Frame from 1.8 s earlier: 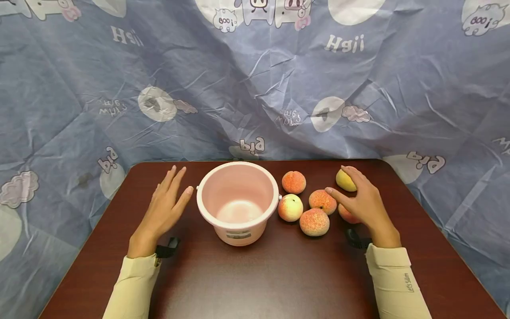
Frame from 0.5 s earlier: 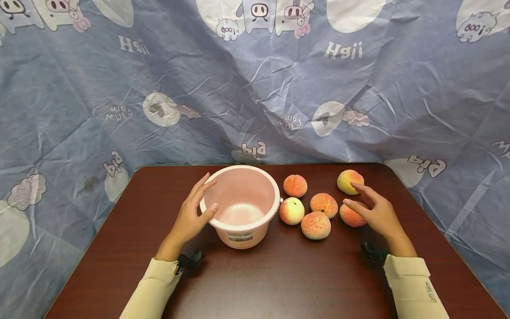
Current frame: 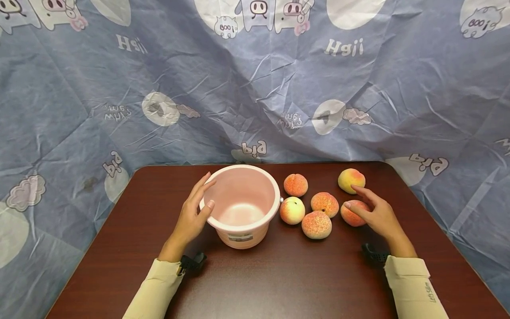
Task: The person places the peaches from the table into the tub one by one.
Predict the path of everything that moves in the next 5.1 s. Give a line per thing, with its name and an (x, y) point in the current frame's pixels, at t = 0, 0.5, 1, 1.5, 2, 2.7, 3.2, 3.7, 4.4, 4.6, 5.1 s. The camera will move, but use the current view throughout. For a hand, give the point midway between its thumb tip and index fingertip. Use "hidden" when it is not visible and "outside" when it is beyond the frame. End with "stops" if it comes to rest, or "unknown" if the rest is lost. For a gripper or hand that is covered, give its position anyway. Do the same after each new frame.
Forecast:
speckled pink-orange peach: (355, 213) (355, 213) (355, 213) (355, 213) (355, 213) (356, 213) (355, 211) (358, 206) (357, 196) (353, 194) (345, 192)
right hand: (357, 195) (359, 200) (359, 206) (361, 208) (361, 209) (361, 209) (360, 207) (364, 200) (362, 191) (359, 189) (352, 187)

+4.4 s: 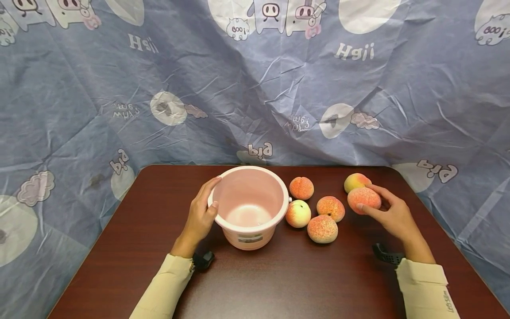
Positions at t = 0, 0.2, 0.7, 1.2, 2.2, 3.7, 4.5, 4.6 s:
speckled pink-orange peach: (364, 200) (361, 198) (353, 196) (344, 192) (325, 188) (305, 183) (293, 177) (290, 178)
right hand: (370, 196) (367, 194) (360, 191) (349, 188) (329, 184) (310, 179) (298, 175) (296, 175)

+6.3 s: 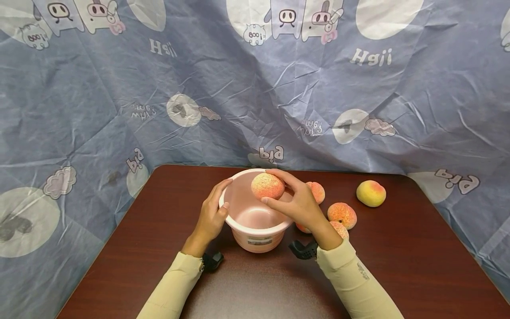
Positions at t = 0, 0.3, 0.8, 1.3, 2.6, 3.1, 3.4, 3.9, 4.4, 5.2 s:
speckled pink-orange peach: (268, 187) (263, 184) (256, 183) (253, 185) (257, 193) (258, 193) (257, 196) (259, 212) stops
right hand: (271, 186) (266, 183) (258, 180) (254, 183) (253, 192) (254, 193) (256, 197) (255, 192) stops

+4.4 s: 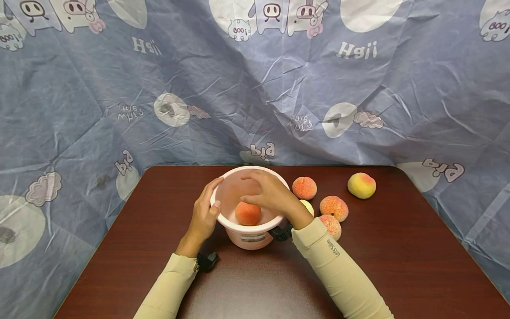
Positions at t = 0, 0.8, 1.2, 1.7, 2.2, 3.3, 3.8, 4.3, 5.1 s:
right hand: (247, 189) (246, 187) (246, 186) (245, 181) (250, 179) (274, 182) (285, 185) (299, 185) (308, 184)

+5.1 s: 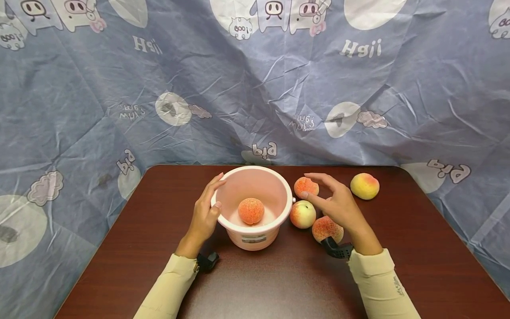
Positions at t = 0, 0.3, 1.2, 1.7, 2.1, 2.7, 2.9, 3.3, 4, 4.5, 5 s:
right hand: (310, 185) (311, 185) (321, 185) (327, 185) (331, 185) (337, 189) (338, 189) (340, 191) (341, 195) (340, 198) (338, 200)

